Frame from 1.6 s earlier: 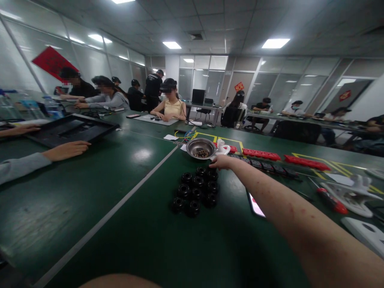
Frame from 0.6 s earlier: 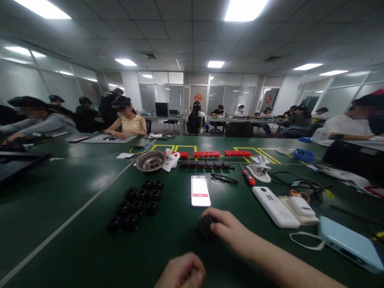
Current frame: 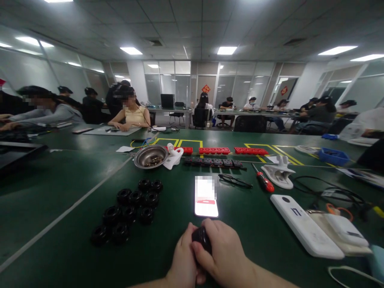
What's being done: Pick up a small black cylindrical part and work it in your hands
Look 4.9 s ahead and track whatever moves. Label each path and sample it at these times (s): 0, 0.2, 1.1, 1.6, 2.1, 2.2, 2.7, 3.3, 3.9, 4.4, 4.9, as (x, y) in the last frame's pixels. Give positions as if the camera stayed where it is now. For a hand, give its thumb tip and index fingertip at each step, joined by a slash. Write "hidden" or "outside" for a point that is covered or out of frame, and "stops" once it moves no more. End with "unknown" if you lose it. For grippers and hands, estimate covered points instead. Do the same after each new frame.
black cylindrical part: (201, 239) (201, 247) (209, 250) (213, 252) (205, 250) (205, 243) (205, 241) (208, 243) (207, 244) (208, 255) (203, 249)
left hand: (192, 225)/(203, 239) (197, 230)/(202, 252) (197, 219)/(204, 238) (206, 228)/(214, 244) (200, 223)/(209, 240) (195, 222)/(206, 234) (204, 236)/(203, 234) (200, 219)/(204, 234) (201, 222)/(207, 235) (207, 236)/(208, 246) (202, 230)/(206, 235)
right hand: (197, 240)/(202, 239) (196, 256)/(199, 244) outside/(201, 244) unknown

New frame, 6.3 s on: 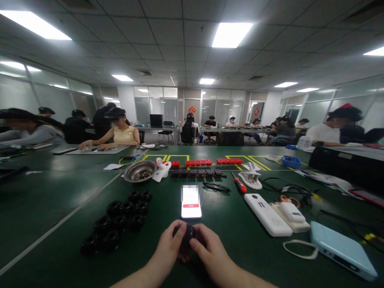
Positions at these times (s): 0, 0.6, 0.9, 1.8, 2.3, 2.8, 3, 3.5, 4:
left hand: (187, 220)/(188, 229) (187, 223)/(188, 229) (192, 231)/(188, 225) (188, 223)/(186, 225) (188, 225)/(186, 226) (187, 223)/(186, 225) (188, 225)/(186, 222) (189, 229)/(186, 223) (186, 226)/(183, 219)
right hand: (190, 240)/(188, 236) (191, 250)/(186, 224) (195, 234)/(194, 236) (193, 242)/(189, 223) (193, 246)/(190, 227) (193, 248)/(190, 226) (194, 235)/(194, 235) (194, 239)/(193, 229) (190, 246)/(189, 234)

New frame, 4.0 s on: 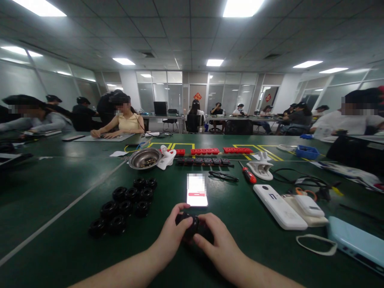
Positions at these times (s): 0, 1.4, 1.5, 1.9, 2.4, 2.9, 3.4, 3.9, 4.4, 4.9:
left hand: (192, 215)/(189, 208) (194, 215)/(190, 203) (193, 217)/(189, 203) (192, 213)/(190, 205) (193, 215)/(191, 208) (194, 216)/(192, 208) (193, 214)/(190, 205) (195, 219)/(191, 205) (195, 224)/(191, 204) (195, 219)/(190, 204)
right hand: (196, 236)/(195, 223) (199, 239)/(197, 220) (197, 235)/(197, 222) (197, 238)/(197, 220) (196, 237)/(196, 223) (198, 238)/(196, 219) (198, 235)/(199, 233) (198, 233)/(202, 235) stops

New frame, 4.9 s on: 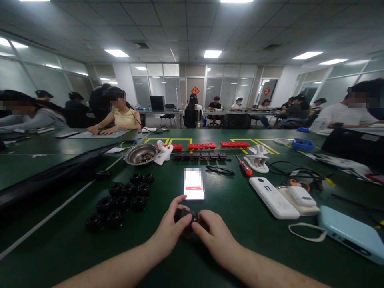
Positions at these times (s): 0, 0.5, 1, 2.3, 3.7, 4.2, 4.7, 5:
right hand: (192, 224)/(198, 230) (193, 219)/(199, 229) (193, 220)/(198, 233) (192, 225)/(198, 228) (192, 228)/(197, 227) (192, 227)/(193, 220) (193, 226)/(194, 224) (191, 225)/(201, 233)

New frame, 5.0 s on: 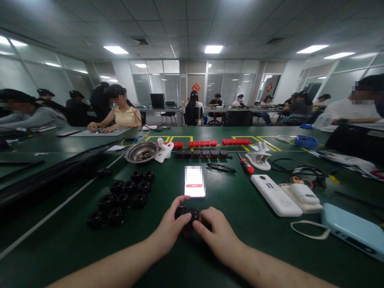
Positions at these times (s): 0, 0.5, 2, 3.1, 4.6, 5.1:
right hand: (192, 222)/(202, 230) (191, 222)/(199, 225) (192, 224)/(198, 226) (190, 229)/(196, 223) (191, 225)/(198, 228) (193, 223)/(198, 223)

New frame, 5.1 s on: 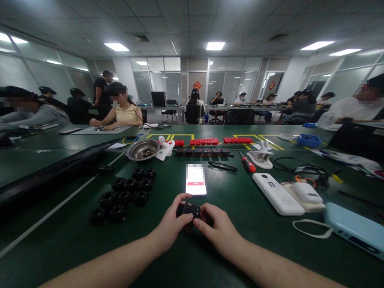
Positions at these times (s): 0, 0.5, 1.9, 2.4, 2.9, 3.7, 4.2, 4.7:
right hand: (194, 221)/(199, 221) (195, 218)/(200, 220) (196, 219)/(197, 214) (196, 220)/(196, 210) (197, 221)/(195, 206) (195, 223)/(199, 222) (195, 220)/(199, 220) (195, 220)/(197, 211)

